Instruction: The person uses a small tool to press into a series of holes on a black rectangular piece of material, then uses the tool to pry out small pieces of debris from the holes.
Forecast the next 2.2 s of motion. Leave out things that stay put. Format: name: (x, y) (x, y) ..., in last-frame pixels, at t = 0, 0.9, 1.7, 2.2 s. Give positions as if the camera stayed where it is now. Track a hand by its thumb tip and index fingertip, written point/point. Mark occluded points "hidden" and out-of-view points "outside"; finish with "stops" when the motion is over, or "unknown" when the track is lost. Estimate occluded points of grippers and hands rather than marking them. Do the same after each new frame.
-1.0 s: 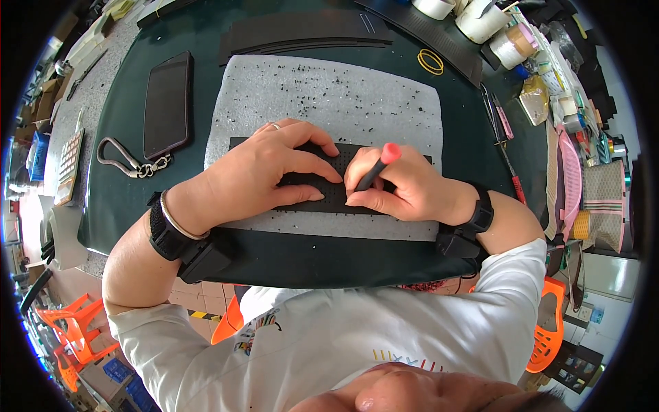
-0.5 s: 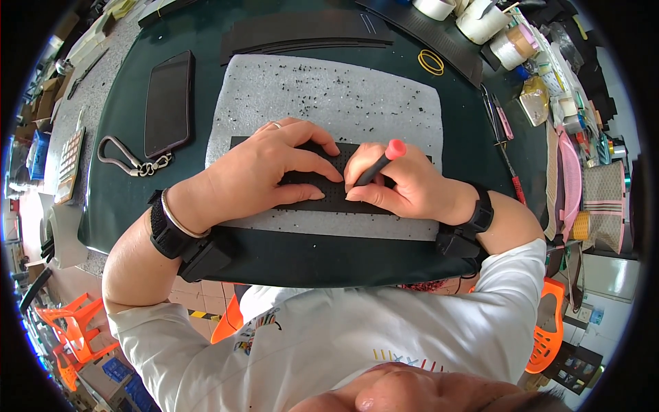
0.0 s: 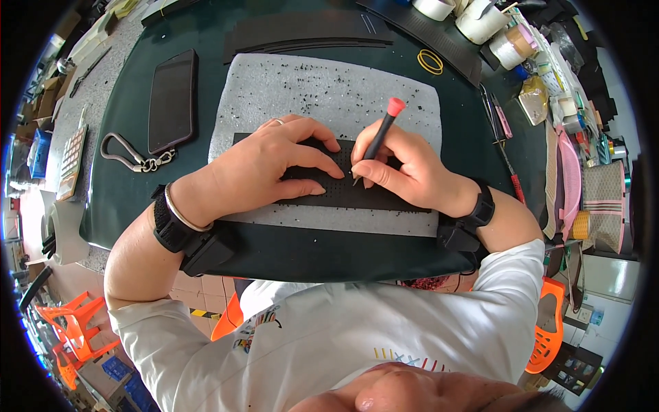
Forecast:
small black screwdriver with red cap: (379, 139) (386, 162) (392, 147) (389, 167)
left hand: (314, 191)/(331, 177) (328, 194)/(336, 171) (330, 134)/(322, 134) (333, 151)/(327, 147)
right hand: (354, 175)/(356, 160) (360, 189)/(357, 177) (367, 172)/(368, 160) (361, 193)/(363, 179)

